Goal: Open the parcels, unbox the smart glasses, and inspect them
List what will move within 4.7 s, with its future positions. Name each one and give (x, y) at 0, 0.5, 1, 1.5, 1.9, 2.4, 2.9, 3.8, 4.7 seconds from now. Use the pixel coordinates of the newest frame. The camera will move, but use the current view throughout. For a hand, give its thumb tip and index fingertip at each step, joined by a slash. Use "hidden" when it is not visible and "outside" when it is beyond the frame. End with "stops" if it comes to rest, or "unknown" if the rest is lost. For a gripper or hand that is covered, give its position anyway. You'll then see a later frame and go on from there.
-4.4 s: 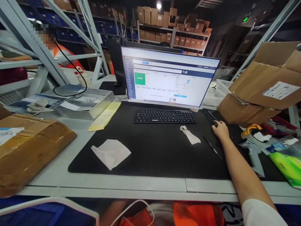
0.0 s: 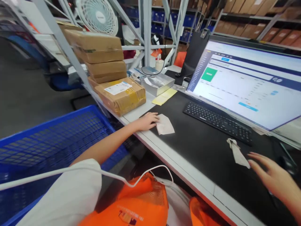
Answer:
white cleaning cloth: (165, 125) (211, 162) (272, 165) (226, 144) (223, 146) (231, 154) (218, 146) (235, 149) (216, 146)
left hand: (156, 126)/(162, 124) (211, 152)/(198, 150) (201, 141)/(195, 143) (220, 141)/(218, 138) (212, 135)/(212, 124) (220, 152)/(224, 140) (210, 125)/(222, 145) (215, 140)/(217, 131) (217, 143)/(216, 145)
right hand: (260, 162)/(255, 158) (206, 162)/(208, 149) (289, 161)/(277, 159) (240, 148)/(227, 142) (236, 147)/(223, 144) (247, 150)/(234, 145) (232, 151)/(222, 150) (248, 150)/(238, 144) (217, 156)/(215, 156)

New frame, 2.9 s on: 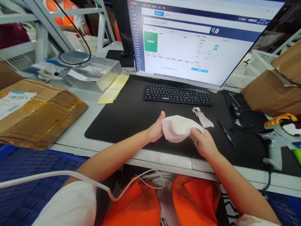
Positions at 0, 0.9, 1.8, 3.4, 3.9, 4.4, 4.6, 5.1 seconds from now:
white cleaning cloth: (179, 128) (194, 122) (178, 127) hidden hidden hidden hidden hidden
cardboard parcel with yellow tape: (38, 113) (38, 113) (38, 113) (38, 113) (32, 115) (47, 112) (55, 118) (76, 121)
left hand: (163, 110)/(183, 123) (175, 121)/(176, 110) (177, 125)/(178, 126) unknown
right hand: (191, 127)/(184, 128) (204, 118)/(196, 115) (182, 136)/(182, 135) unknown

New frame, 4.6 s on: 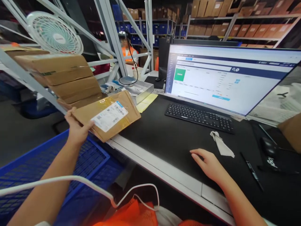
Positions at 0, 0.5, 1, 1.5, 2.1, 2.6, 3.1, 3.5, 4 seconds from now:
cardboard parcel with yellow tape: (108, 116) (117, 121) (117, 115) (181, 116) (181, 121) (180, 121) (179, 121) (182, 130) (186, 119)
gray barcode scanner: outside outside outside outside outside (282, 184) outside outside outside
left hand: (98, 121)/(79, 110) (120, 120)/(120, 102) (107, 113)/(101, 92) (168, 114)/(163, 100) (168, 122)/(164, 107) unknown
right hand: (193, 154)/(189, 153) (195, 153)/(191, 151) (229, 147)/(222, 142) outside (274, 197)/(265, 185) (269, 179)/(280, 195) outside (209, 135)/(202, 126) (210, 126)/(204, 120)

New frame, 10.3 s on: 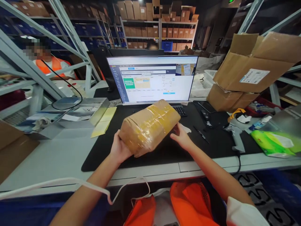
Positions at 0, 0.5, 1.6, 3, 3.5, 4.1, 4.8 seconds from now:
cardboard parcel with yellow tape: (150, 128) (137, 134) (135, 135) (137, 136) (137, 135) (136, 135) (117, 151)
black utility knife: hidden hidden (186, 130) (164, 133) (166, 134) (173, 114) (178, 112)
left hand: (122, 130)/(135, 129) (114, 122)/(118, 119) (158, 150)/(154, 131) (144, 140)/(143, 140) (147, 143)/(148, 144) (151, 146)/(152, 146) (100, 153)/(97, 151)
right hand: (170, 135)/(171, 117) (182, 139)/(180, 132) (187, 135)/(189, 134) (167, 136)/(168, 136) (170, 135)/(171, 134) (177, 118)/(178, 117) (180, 116)/(181, 114)

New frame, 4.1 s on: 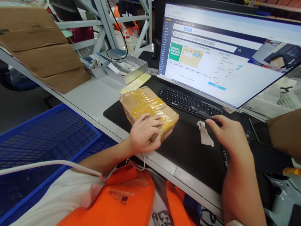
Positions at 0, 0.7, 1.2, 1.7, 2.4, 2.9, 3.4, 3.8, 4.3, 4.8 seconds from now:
cardboard parcel with yellow tape: (149, 114) (122, 118) (90, 120) (109, 116) (140, 110) (140, 111) (142, 115) (161, 120) (153, 117) (151, 117)
black utility knife: (205, 115) (213, 116) (140, 99) (151, 115) (167, 136) (206, 124) (170, 127) (194, 114) (154, 120) (157, 119)
left hand: (157, 134)/(157, 136) (105, 110)/(106, 107) (52, 94)/(62, 99) unknown
right hand: (207, 122)/(209, 121) (213, 122)/(216, 120) (143, 106)/(141, 107) unknown

